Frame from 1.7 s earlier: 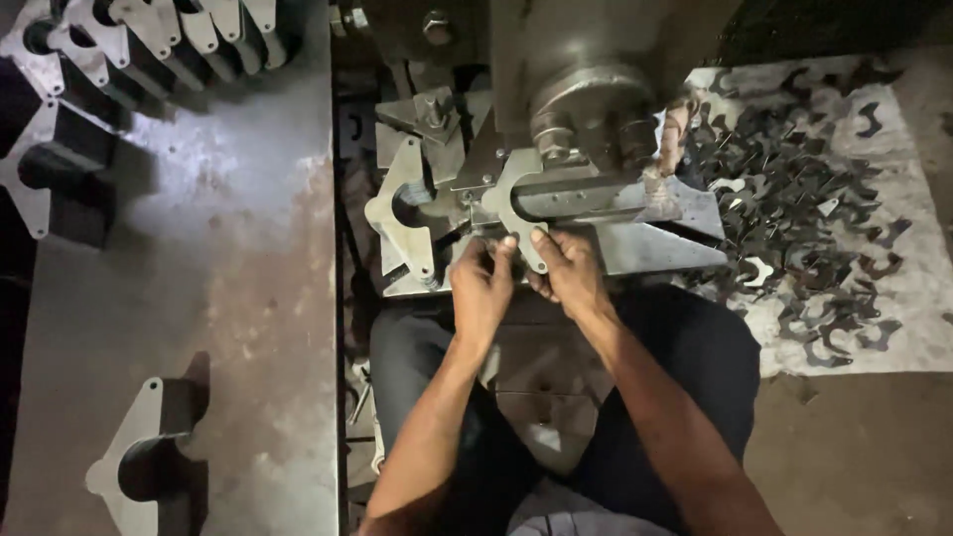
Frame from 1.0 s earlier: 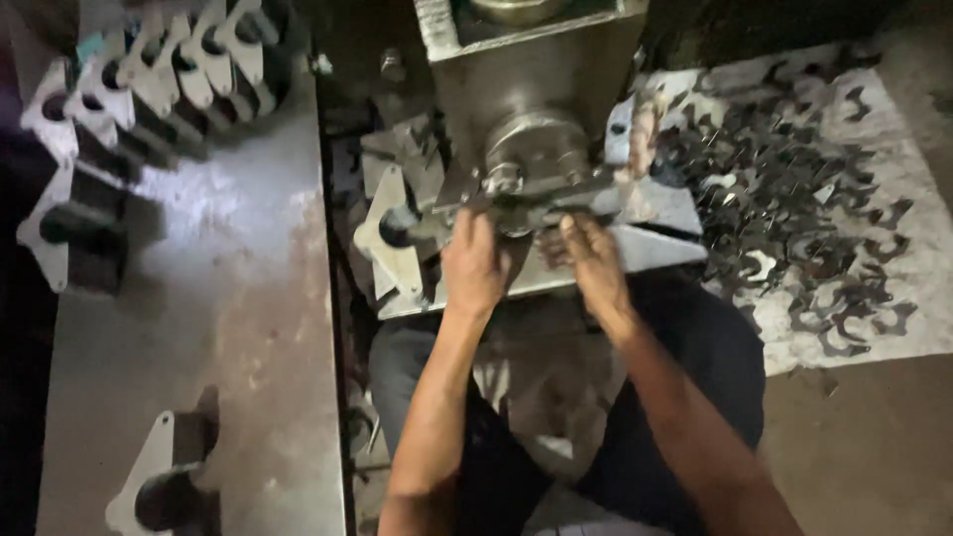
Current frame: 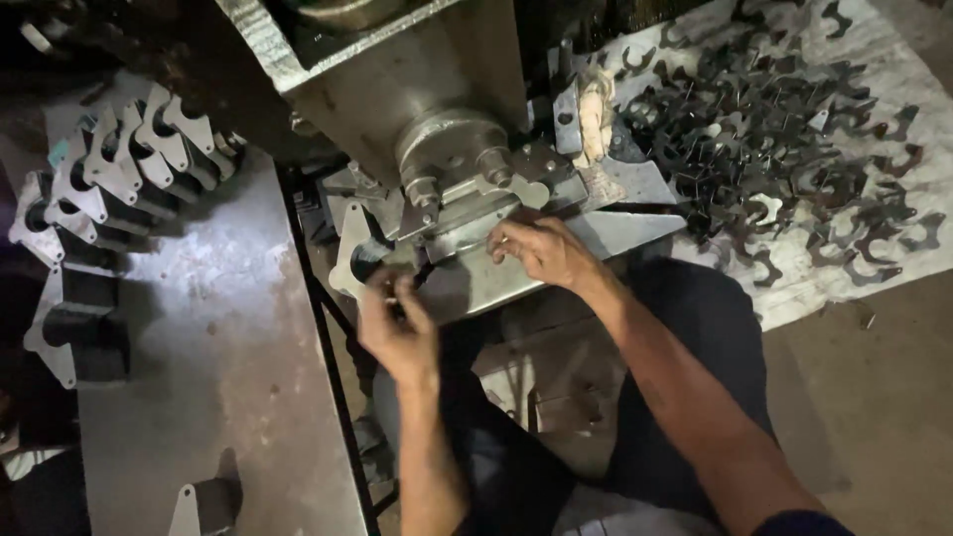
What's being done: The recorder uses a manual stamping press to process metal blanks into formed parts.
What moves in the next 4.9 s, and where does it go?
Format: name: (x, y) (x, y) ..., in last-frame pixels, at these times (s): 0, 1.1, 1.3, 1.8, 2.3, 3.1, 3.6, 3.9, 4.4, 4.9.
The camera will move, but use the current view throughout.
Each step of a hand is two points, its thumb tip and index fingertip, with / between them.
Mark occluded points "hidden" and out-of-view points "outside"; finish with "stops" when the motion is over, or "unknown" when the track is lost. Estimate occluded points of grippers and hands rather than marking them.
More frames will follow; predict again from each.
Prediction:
flat notched metal blank: (351, 256) (450, 264) (467, 238) (464, 241) (465, 239) (487, 223) (501, 194) (502, 197) (505, 201) hidden
flat notched metal blank: hidden (346, 281) (346, 281) (346, 281) (346, 281) (346, 281) (346, 281) (354, 272) (350, 281) (455, 258)
left hand: (402, 282)/(397, 271) (437, 271)/(435, 291) (456, 238)/(460, 261) (457, 251)/(457, 267) (463, 279)/(443, 267) (483, 235)/(498, 240) (458, 276)/(459, 270) (341, 279)/(305, 281) (333, 274)/(325, 299) (443, 255)/(451, 274)
right hand: (509, 242)/(497, 243) (637, 151)/(592, 164) (514, 245)/(506, 268) (489, 260)/(486, 275) (502, 233)/(486, 279) (516, 261)/(511, 258) (510, 245)/(495, 244) (502, 253)/(496, 249) (503, 247)/(505, 205) (617, 177)/(616, 195)

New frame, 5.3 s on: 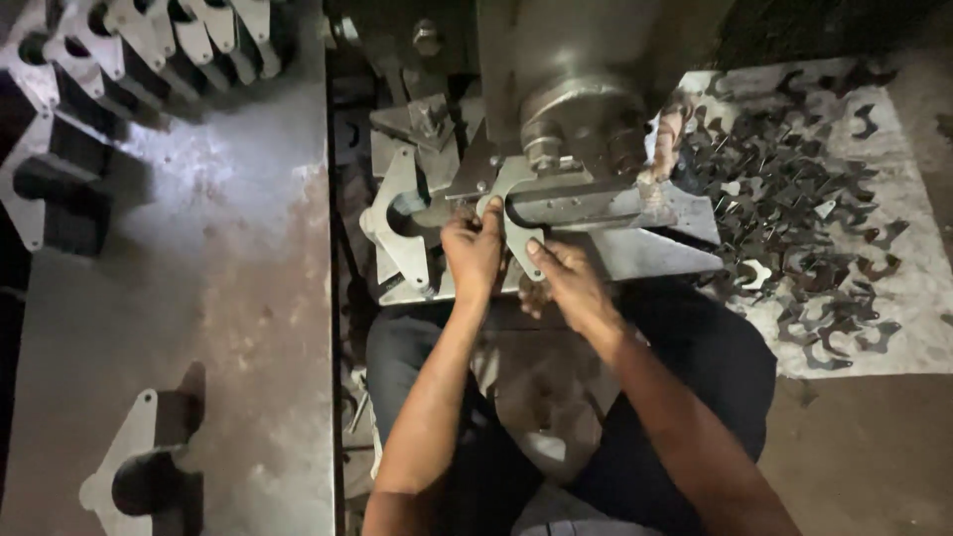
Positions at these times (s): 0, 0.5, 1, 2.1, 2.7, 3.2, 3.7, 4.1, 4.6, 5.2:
flat notched metal blank: (505, 213) (500, 220) (503, 218) (562, 176) (563, 185) hidden hidden hidden hidden hidden
flat notched metal blank: (387, 222) (387, 222) (387, 222) (390, 212) (401, 210) (503, 212) (509, 204) (502, 208) (510, 217) (575, 171)
left hand: (493, 201)/(491, 229) (498, 257)/(484, 249) (484, 217)/(482, 215) (374, 207)/(341, 219) (391, 209)/(372, 218) (490, 201)/(486, 222) (497, 192)/(495, 213) (499, 242)/(487, 239) (481, 203)/(480, 200) (504, 248)/(510, 242)
right hand: (533, 244)/(519, 261) (532, 228)/(518, 252) (594, 200)/(555, 187) (555, 228)/(548, 221) (553, 213)/(579, 178) (671, 169)/(662, 176) (539, 231)/(528, 242) (536, 213)/(527, 230) (587, 204)/(558, 185) (560, 225)/(553, 218)

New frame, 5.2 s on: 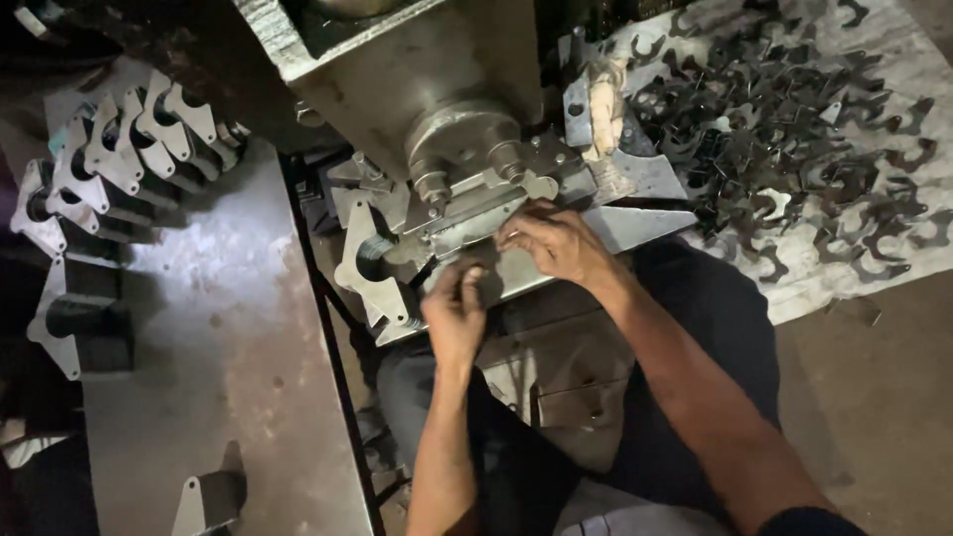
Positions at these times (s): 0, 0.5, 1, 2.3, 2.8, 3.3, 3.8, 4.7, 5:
flat notched metal blank: (509, 189) (503, 188) (534, 190) hidden hidden hidden hidden hidden hidden
flat notched metal blank: (359, 268) (359, 264) (370, 256) (461, 235) (496, 235) (506, 212) (506, 188) (536, 197) hidden
flat notched metal blank: hidden hidden hidden (356, 272) (356, 272) (356, 272) (356, 272) (421, 273) (466, 239)
left hand: (474, 273)/(478, 266) (350, 267)/(340, 300) (365, 262)/(346, 267) (450, 266)/(448, 273) (477, 254)/(462, 227) (507, 260)/(508, 246) (418, 272)/(409, 259) (412, 293)/(403, 295) (459, 237)/(463, 255)
right hand: (516, 238)/(506, 235) (508, 240)/(500, 237) (552, 191)/(548, 171) (485, 247)/(481, 259) (533, 218)/(525, 234) (509, 266)/(497, 263) (508, 245)/(501, 239) (556, 196)/(543, 184) (625, 151)/(593, 177)

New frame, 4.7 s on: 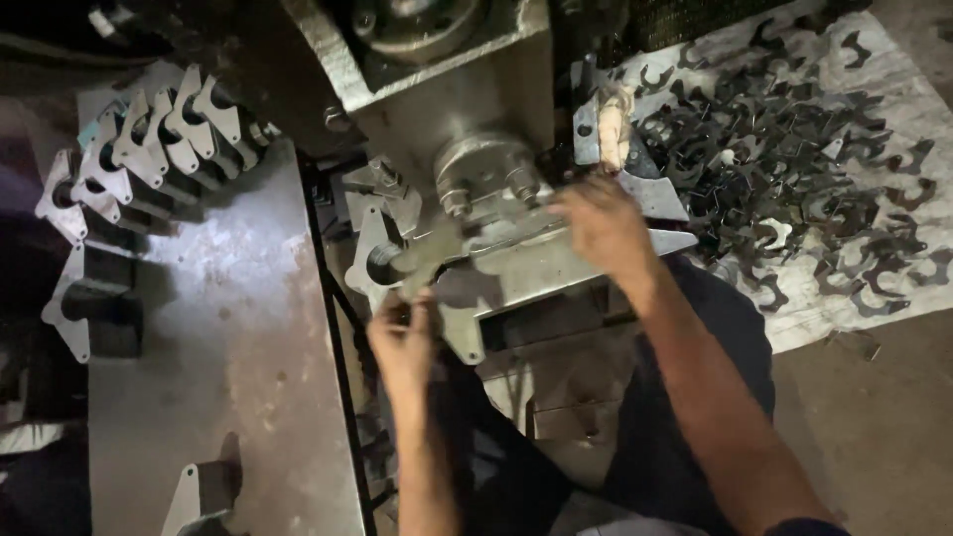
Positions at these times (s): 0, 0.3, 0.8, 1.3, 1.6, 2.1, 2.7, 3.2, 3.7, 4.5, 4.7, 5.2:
flat notched metal blank: (432, 275) (477, 245) (473, 222) (480, 220) (476, 224) (490, 216) (526, 222) (522, 208) (543, 208) hidden hidden hidden
flat notched metal blank: (368, 268) (368, 268) (368, 268) (368, 268) (368, 268) (368, 268) (368, 268) (368, 268) (380, 256) (472, 237) (471, 237) (491, 232)
left hand: (423, 294)/(414, 295) (472, 242)/(474, 260) (462, 220)/(465, 239) (475, 248)/(477, 258) (499, 302)/(496, 311) (474, 231)/(463, 210) (502, 264)/(513, 261) (368, 261)/(340, 257) (377, 267)/(362, 286) (468, 245)/(469, 264) (469, 254)/(468, 268) (480, 252)/(457, 227)
right hand: (568, 208)/(556, 196) (636, 169)/(604, 192) (499, 248)/(496, 257) (502, 236)/(498, 248) (496, 236)/(493, 251) (513, 215)/(508, 226) (516, 235)/(508, 238) (514, 244)/(509, 242) (526, 230)/(551, 194) (492, 257)/(488, 268) (494, 252)/(487, 265) (526, 225)/(513, 246)

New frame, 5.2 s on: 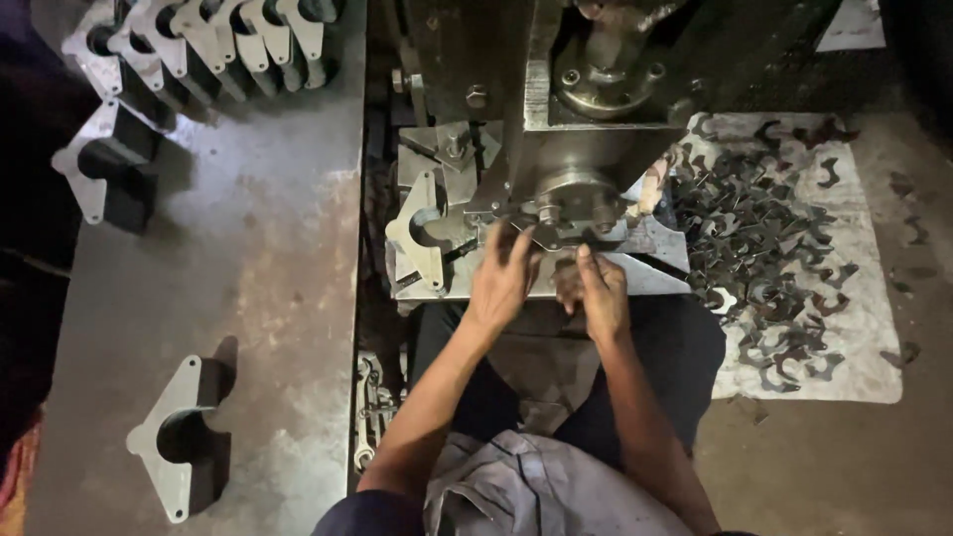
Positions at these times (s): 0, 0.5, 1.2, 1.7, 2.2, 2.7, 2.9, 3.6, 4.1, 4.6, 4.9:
flat notched metal blank: (548, 244) (562, 229) (568, 220) (581, 226) hidden hidden hidden hidden hidden hidden hidden
flat notched metal blank: (411, 231) (411, 231) (411, 231) (413, 219) (506, 241) (516, 230) (514, 238) (527, 224) (583, 219) (577, 217) (593, 224)
left hand: (529, 259)/(520, 229) (538, 248)/(543, 250) (404, 224)/(371, 234) (404, 223)/(396, 228) (505, 236)/(499, 256) (511, 232)/(498, 253) (511, 287)/(501, 288) (524, 231)/(531, 234) (502, 265)/(506, 260) (413, 230)/(376, 229) (409, 238)/(388, 243)
right hand: (586, 251)/(561, 264) (561, 269)/(555, 266) (575, 259)/(559, 246) (569, 245)/(598, 224) (700, 228)/(658, 217) (532, 251)/(520, 265) (533, 249)/(526, 260) (579, 271)/(567, 270) (570, 258)/(558, 252) (568, 256)/(551, 250) (573, 243)/(612, 212)

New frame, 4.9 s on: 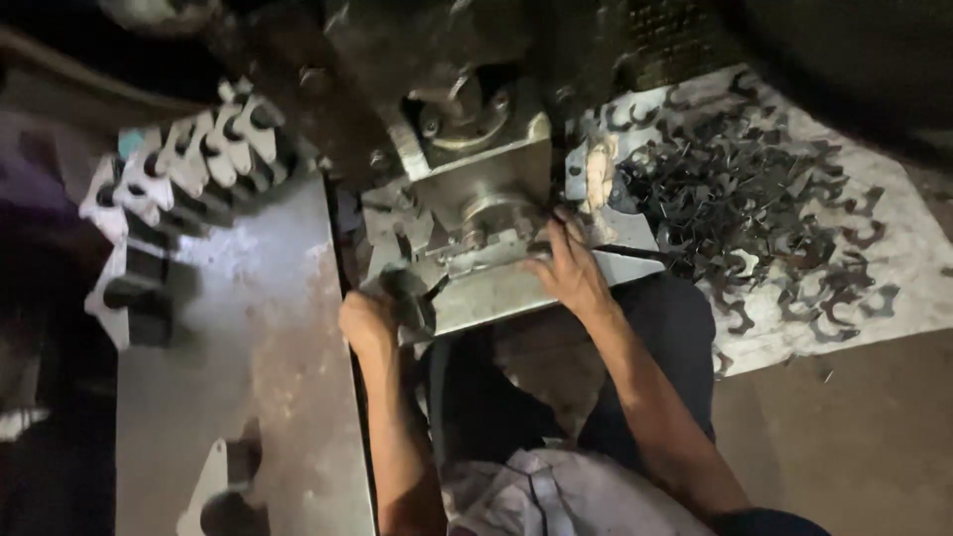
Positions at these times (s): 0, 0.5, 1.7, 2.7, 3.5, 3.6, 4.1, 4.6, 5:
flat notched metal blank: (383, 277) (469, 282) (497, 263) (515, 231) (519, 240) (540, 239) hidden hidden hidden
flat notched metal blank: hidden (376, 286) (376, 286) (376, 286) (374, 281) (372, 279) (474, 269) (472, 257) (474, 266)
left hand: (388, 295)/(370, 305) (461, 277)/(464, 294) (483, 274)/(476, 250) (398, 295)/(391, 288) (371, 281)/(358, 303) (362, 287)/(360, 299) (471, 275)/(473, 287) (479, 323)/(478, 326) (473, 318)/(453, 301)
right hand: (524, 260)/(550, 221) (631, 202)/(608, 201) (536, 255)/(520, 254) (528, 267)/(505, 264) (534, 244)/(528, 235) (553, 251)/(544, 243) (498, 292)/(491, 301) (490, 266)/(486, 275) (511, 255)/(482, 264)

